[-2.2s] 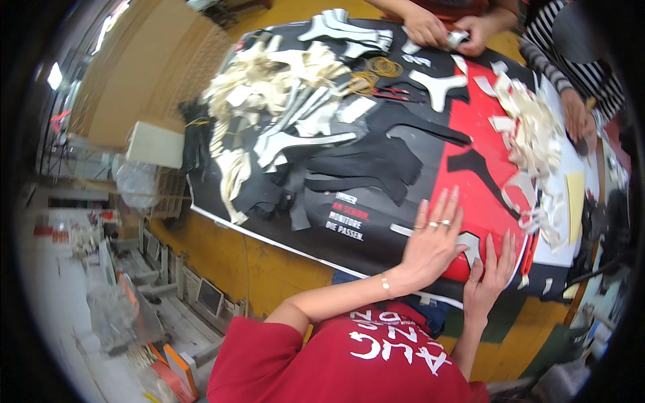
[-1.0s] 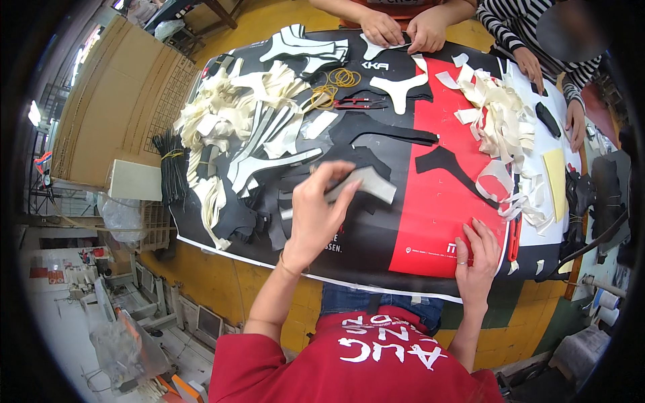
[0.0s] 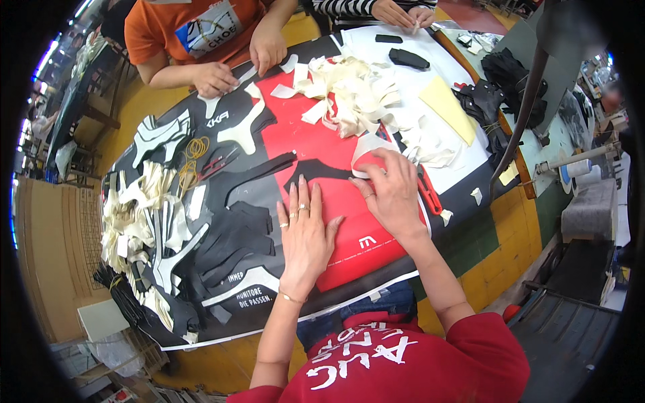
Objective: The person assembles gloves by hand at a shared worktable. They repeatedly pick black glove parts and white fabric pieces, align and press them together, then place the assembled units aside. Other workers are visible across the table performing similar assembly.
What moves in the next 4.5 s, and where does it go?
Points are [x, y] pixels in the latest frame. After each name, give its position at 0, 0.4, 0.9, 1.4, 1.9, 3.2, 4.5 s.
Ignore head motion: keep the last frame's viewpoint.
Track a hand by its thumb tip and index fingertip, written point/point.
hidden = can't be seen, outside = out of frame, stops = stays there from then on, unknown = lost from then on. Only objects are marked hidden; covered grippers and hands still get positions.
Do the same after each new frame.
white Y-shaped fabric piece: [368, 147] [348, 222] [315, 220] [345, 234] [386, 305] [385, 239] [373, 228]
black Y-shaped glove part: hidden hidden hidden hidden hidden [242, 236] [372, 220]
left hand: [336, 219]/[314, 186] [322, 241]/[347, 225] [297, 224]/[285, 205] [327, 246]/[323, 225] [361, 313]/[381, 315] [235, 239]/[228, 235] [363, 237]/[354, 235]
right hand: [362, 177]/[368, 167] [361, 264]/[364, 256] [386, 252]/[374, 252] [418, 227]/[413, 210] [400, 296]/[376, 298] [388, 236]/[385, 232] [390, 235]/[391, 226]

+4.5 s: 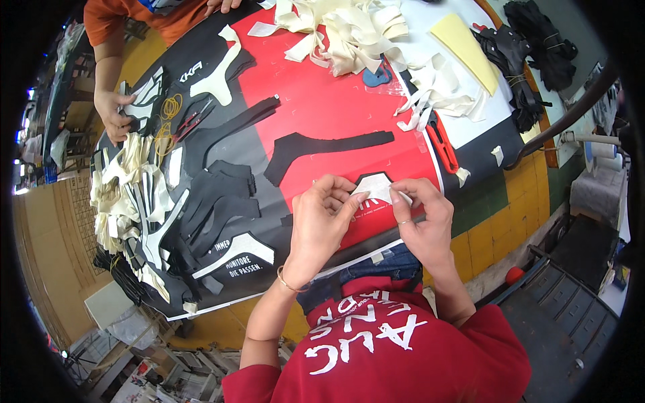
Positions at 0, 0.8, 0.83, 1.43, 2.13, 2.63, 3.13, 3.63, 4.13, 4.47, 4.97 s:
white Y-shaped fabric piece: [375, 186] [373, 185] [372, 184] [376, 184] [364, 188] [369, 186] [370, 185] [371, 182] [396, 185] [282, 233] [244, 238]
black Y-shaped glove part: [374, 175] [372, 175] [371, 174] [375, 174] [362, 180] [366, 181] [368, 179] [368, 175] [398, 176] [284, 223] [244, 229]
left hand: [364, 195]/[353, 193] [362, 192]/[350, 193] [361, 192]/[350, 192] [363, 192]/[349, 192] [336, 209]/[331, 202] [293, 219]/[293, 219] [294, 216]/[293, 219] [345, 231]/[331, 212] [380, 191]/[375, 175] [277, 246]/[263, 231] [315, 240]/[307, 226]
right hand: [396, 195]/[397, 185] [393, 193]/[390, 181] [392, 193]/[390, 180] [402, 190]/[410, 172] [352, 234]/[353, 183] unknown

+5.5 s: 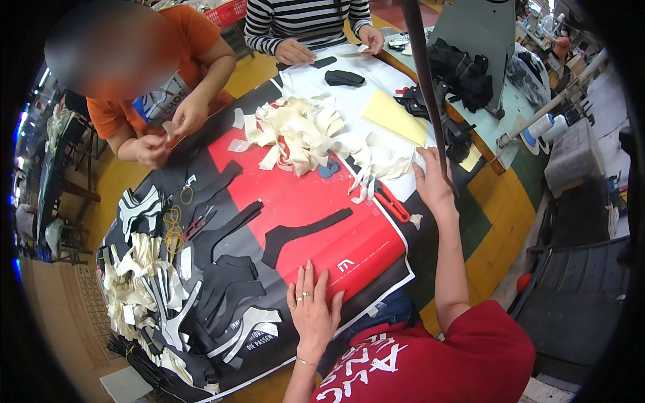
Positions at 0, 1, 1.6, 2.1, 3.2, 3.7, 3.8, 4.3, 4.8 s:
white Y-shaped fabric piece: [408, 161] [407, 163] [410, 163] [333, 272] [306, 292] [274, 338] [282, 336] [319, 327] [347, 257]
black Y-shaped glove part: hidden hidden hidden [233, 264] [233, 264] [228, 264] [229, 261] [307, 263] [341, 240]
left hand: [339, 293]/[324, 272] [340, 292]/[324, 272] [348, 290]/[339, 273] [331, 279]/[348, 263] [301, 298]/[312, 294] [271, 339]/[272, 333] [282, 336]/[281, 327] [321, 326]/[323, 319] [344, 259]/[343, 265]
right hand: [415, 165]/[418, 153] [409, 153]/[415, 147] [398, 167]/[401, 152] [330, 275]/[315, 246] [319, 284]/[315, 280] [244, 274]/[238, 258] [244, 271]/[238, 260] [325, 258]/[317, 249] [371, 245]/[363, 231]

